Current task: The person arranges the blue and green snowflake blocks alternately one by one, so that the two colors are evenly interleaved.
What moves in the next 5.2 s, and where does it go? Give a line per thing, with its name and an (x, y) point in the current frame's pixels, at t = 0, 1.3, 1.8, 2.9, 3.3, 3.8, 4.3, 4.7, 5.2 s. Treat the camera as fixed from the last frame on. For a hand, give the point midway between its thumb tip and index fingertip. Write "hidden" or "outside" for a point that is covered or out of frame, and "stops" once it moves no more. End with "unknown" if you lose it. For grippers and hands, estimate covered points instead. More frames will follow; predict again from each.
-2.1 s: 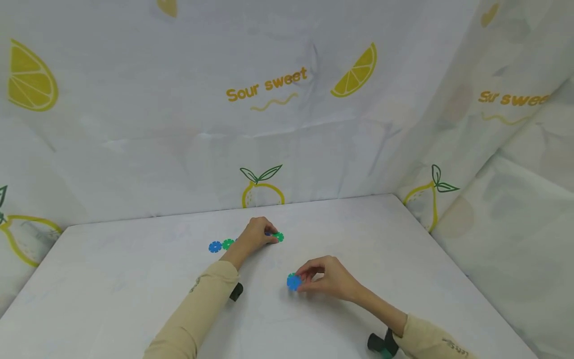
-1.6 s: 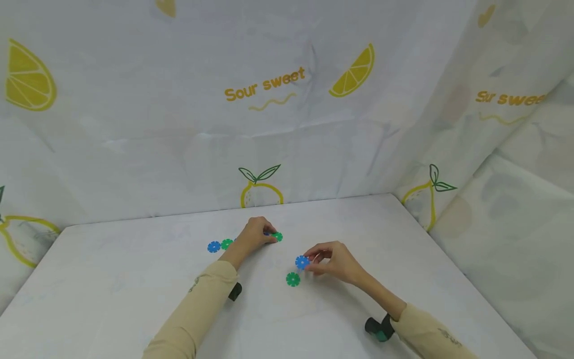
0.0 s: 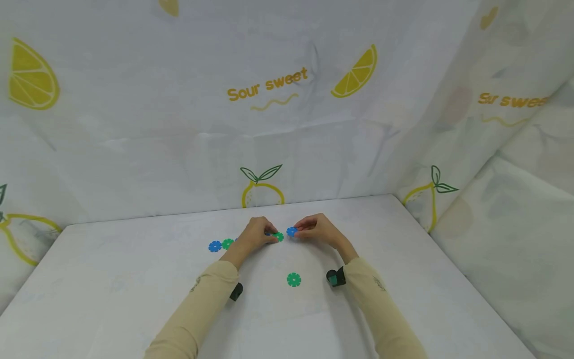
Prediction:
left hand: (283, 237) (284, 238) (284, 238) (289, 235) (295, 237) stops
right hand: (302, 233) (300, 235) (299, 236) (307, 230) (312, 234) (308, 266) (308, 285) (307, 280) (303, 279)

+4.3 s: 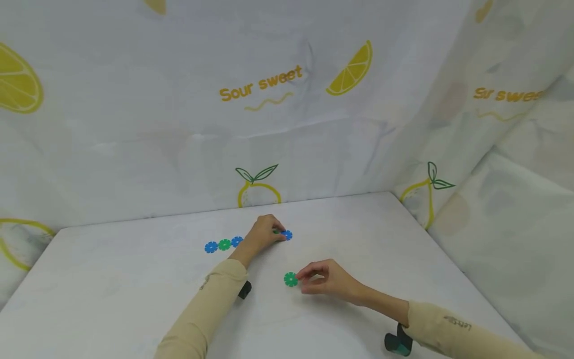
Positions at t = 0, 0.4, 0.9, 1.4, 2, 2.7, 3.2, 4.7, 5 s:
green snowflake block: (291, 279) (291, 279) (291, 280) (291, 281) (292, 278) (311, 258) (323, 249) (308, 231) (303, 231)
right hand: (306, 286) (305, 280) (300, 280) (300, 282) (300, 279) (320, 260) (333, 251) (317, 231) (312, 230)

